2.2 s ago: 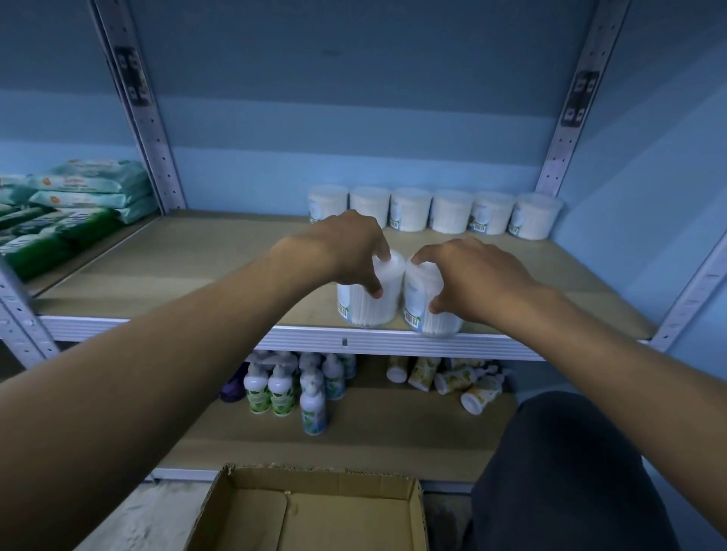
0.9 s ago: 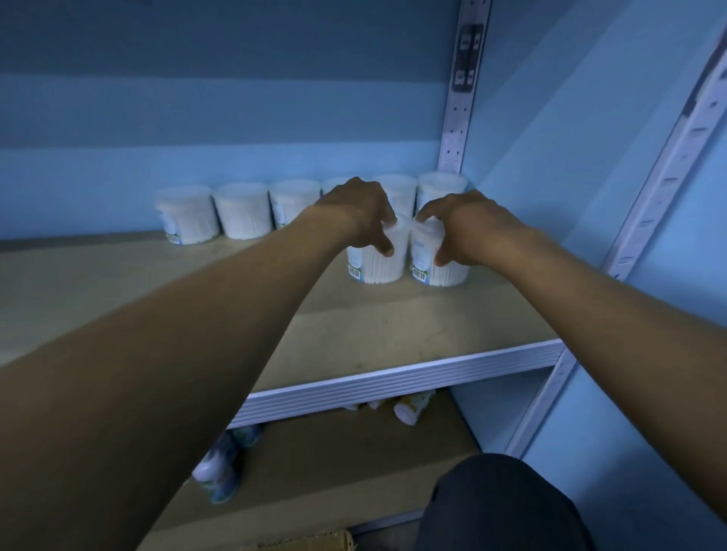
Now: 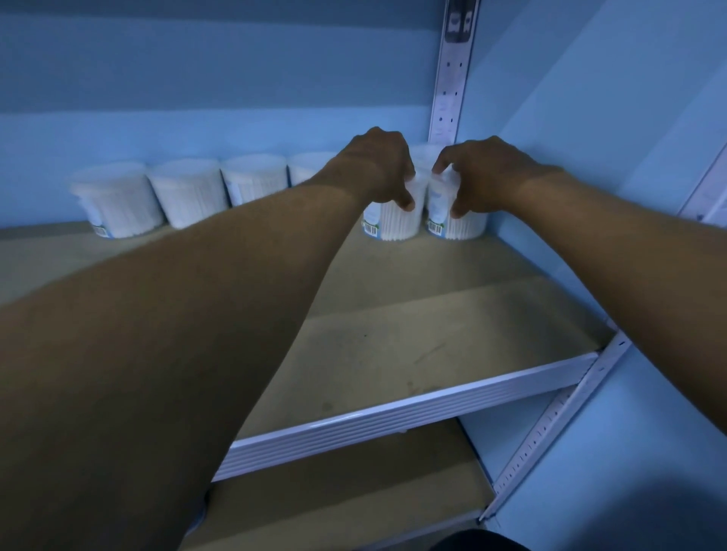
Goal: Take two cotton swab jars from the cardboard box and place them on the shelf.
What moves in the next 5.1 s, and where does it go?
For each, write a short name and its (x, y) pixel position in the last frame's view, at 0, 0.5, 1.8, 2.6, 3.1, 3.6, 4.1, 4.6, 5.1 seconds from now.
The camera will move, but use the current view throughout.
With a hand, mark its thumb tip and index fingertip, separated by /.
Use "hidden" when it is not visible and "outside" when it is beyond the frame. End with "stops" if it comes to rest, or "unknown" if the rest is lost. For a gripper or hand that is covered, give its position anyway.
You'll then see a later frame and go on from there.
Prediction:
white cotton swab jar: (394, 210) (396, 204) (368, 240) stops
left hand: (422, 201)/(410, 166) (418, 200)/(409, 167) outside/(105, 446) outside outside outside outside outside outside
right hand: (451, 218)/(436, 173) (450, 220)/(441, 164) outside/(169, 451) outside outside outside outside outside outside

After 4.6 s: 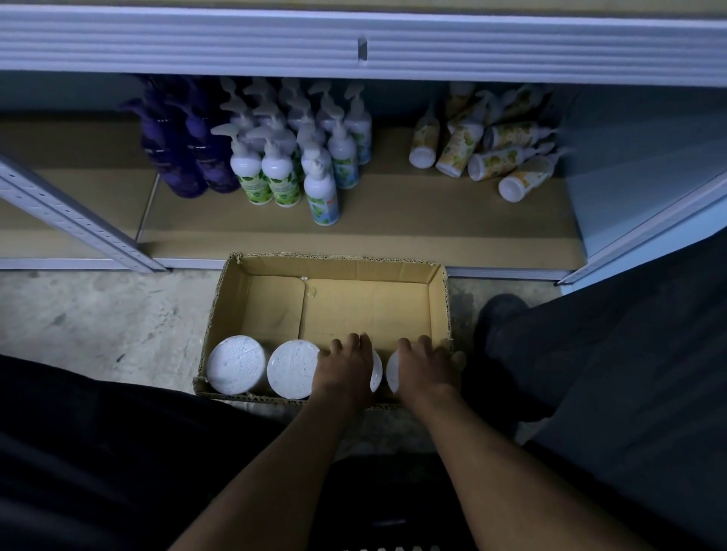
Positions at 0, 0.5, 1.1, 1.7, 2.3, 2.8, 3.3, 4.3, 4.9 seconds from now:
white cotton swab jar: (363, 370) (363, 365) (339, 314) (360, 54) outside outside outside outside outside
white cotton swab jar: (403, 370) (402, 363) (403, 290) (575, 39) outside outside outside outside outside
left hand: (375, 392)/(360, 331) (379, 387)/(362, 321) (363, 327)/(347, 265) (448, 35)/outside outside outside outside outside outside
right hand: (400, 379)/(405, 343) (388, 384)/(399, 332) (384, 317)/(391, 242) (504, 11)/outside outside outside outside outside outside

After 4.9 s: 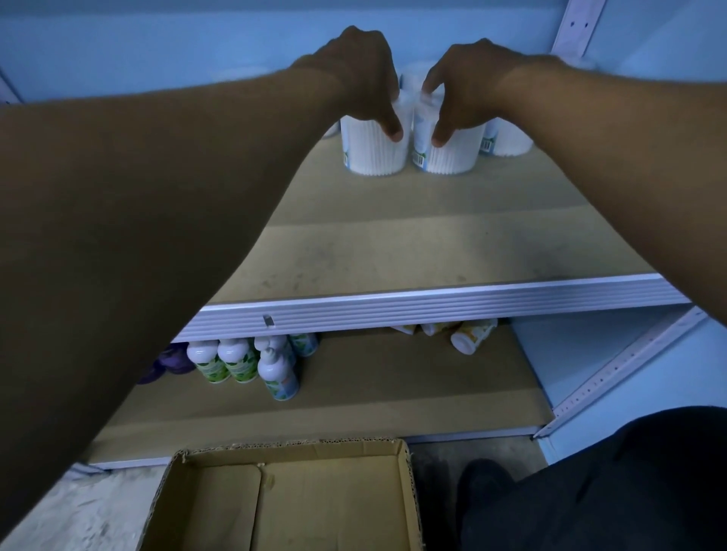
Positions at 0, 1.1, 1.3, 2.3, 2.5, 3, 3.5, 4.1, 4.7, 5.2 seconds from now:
white cotton swab jar: (375, 140) (378, 134) (378, 134) (385, 113) stops
white cotton swab jar: (446, 139) (444, 127) (444, 126) (449, 113) stops
white cotton swab jar: outside outside outside outside outside outside outside outside outside (261, 539)
left hand: (410, 132)/(388, 92) (410, 124)/(390, 87) (408, 128)/(391, 92) (296, 305)/(280, 207) (257, 430)/(227, 304) outside/(186, 482) outside/(194, 546) outside outside outside/(185, 518)
right hand: (430, 149)/(432, 93) (430, 137)/(427, 92) (429, 131)/(427, 89) (331, 290)/(344, 215) (305, 397)/(317, 302) (262, 546)/(262, 464) outside outside outside outside/(220, 533)

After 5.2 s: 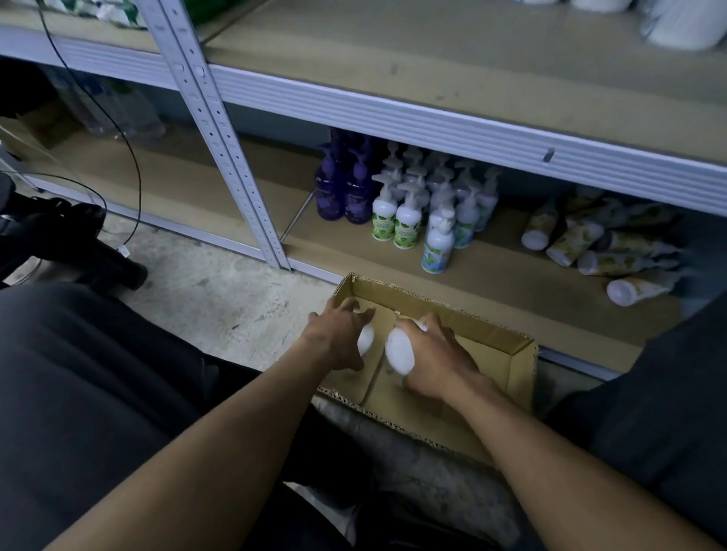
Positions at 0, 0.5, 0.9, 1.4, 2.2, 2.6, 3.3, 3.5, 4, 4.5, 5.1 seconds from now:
white cotton swab jar: (357, 340) (403, 263) (514, 85) (574, 13) (545, 45) (550, 41) (536, 32) (537, 26) (539, 14) outside outside
white cotton swab jar: (406, 349) (463, 264) (628, 111) (682, 43) (643, 75) (636, 80) (619, 56) (618, 50) (617, 30) (615, 15) (615, 3)
left hand: (358, 365)/(371, 305) (415, 283)/(413, 215) (551, 92)/outside (623, 14)/outside (590, 45)/outside (545, 65)/outside (545, 46)/outside (550, 34)/outside (558, 16)/outside (563, 1)/outside outside
right hand: (399, 378)/(396, 323) (464, 296)/(453, 209) (647, 106)/outside (695, 6)/outside (641, 37)/outside (642, 76)/outside (656, 21)/outside (652, 16)/outside (653, 2)/outside outside outside

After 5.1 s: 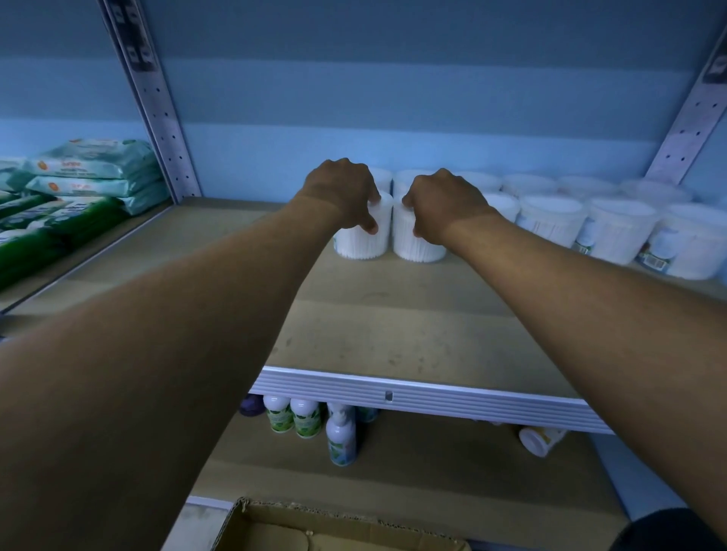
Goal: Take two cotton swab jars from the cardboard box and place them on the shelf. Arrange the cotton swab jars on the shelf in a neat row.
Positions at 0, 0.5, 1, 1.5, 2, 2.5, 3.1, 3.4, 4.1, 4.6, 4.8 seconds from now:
white cotton swab jar: (616, 231) (616, 231) (616, 231) (616, 231) (616, 231) (631, 229) (619, 235) (618, 236) (633, 257) (643, 278) (647, 287)
white cotton swab jar: (688, 241) (688, 241) (688, 241) (688, 241) (688, 241) (678, 243) (670, 244) (672, 246) (698, 271) (711, 291) (721, 301)
white cotton swab jar: (362, 229) (364, 224) (364, 222) (372, 213) stops
white cotton swab jar: (419, 232) (419, 225) (418, 225) (434, 212) stops
left hand: (380, 228)/(373, 195) (382, 224)/(374, 192) (380, 222)/(374, 190) (400, 221)/(390, 191) (534, 233)/(531, 186) (637, 250)/(636, 195) (631, 249)/(643, 205) (628, 247)/(644, 205) (655, 269)/(666, 222) (672, 295)/(673, 239) (676, 305)/(678, 247)
right hand: (427, 213)/(412, 197) (428, 206)/(415, 198) (430, 213)/(415, 201) (470, 229)/(458, 184) (607, 249)/(609, 198) (682, 250)/(697, 194) (663, 249)/(670, 220) (667, 255)/(673, 224) (699, 288)/(695, 251) (711, 311)/(707, 263) (723, 324)/(719, 257)

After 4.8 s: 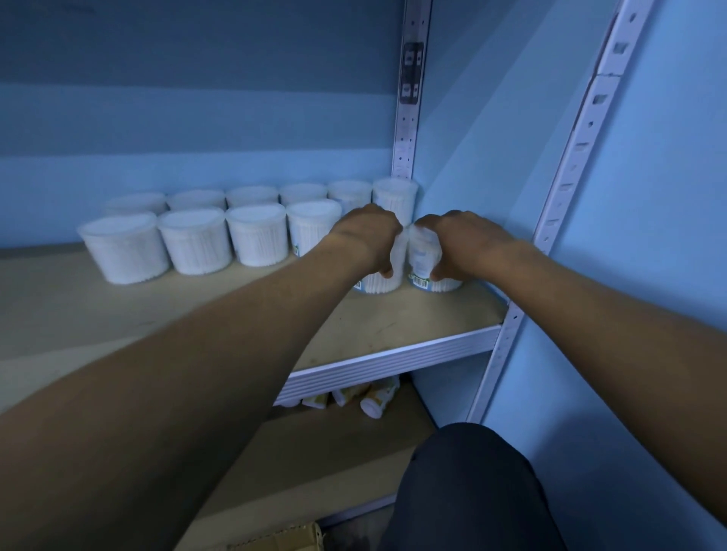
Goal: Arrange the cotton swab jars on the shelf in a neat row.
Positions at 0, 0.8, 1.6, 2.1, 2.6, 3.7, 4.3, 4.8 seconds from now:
white cotton swab jar: (379, 261) (380, 269) (388, 287) (388, 285) (384, 289) (387, 291) stops
white cotton swab jar: (434, 260) (443, 266) (451, 276) (452, 276) (448, 275) (452, 277) stops
left hand: (390, 271)/(389, 228) (397, 283)/(396, 223) (420, 292)/(374, 263) (407, 296)/(389, 241) (410, 301)/(372, 259) (434, 283)/(384, 246) (430, 280)/(380, 253) (434, 279)/(399, 244)
right hand: (421, 278)/(417, 230) (421, 267)/(429, 222) (463, 288)/(436, 244) (430, 271)/(439, 237) (446, 278)/(420, 234) (454, 280)/(416, 239) (450, 276)/(425, 242) (452, 277)/(424, 238)

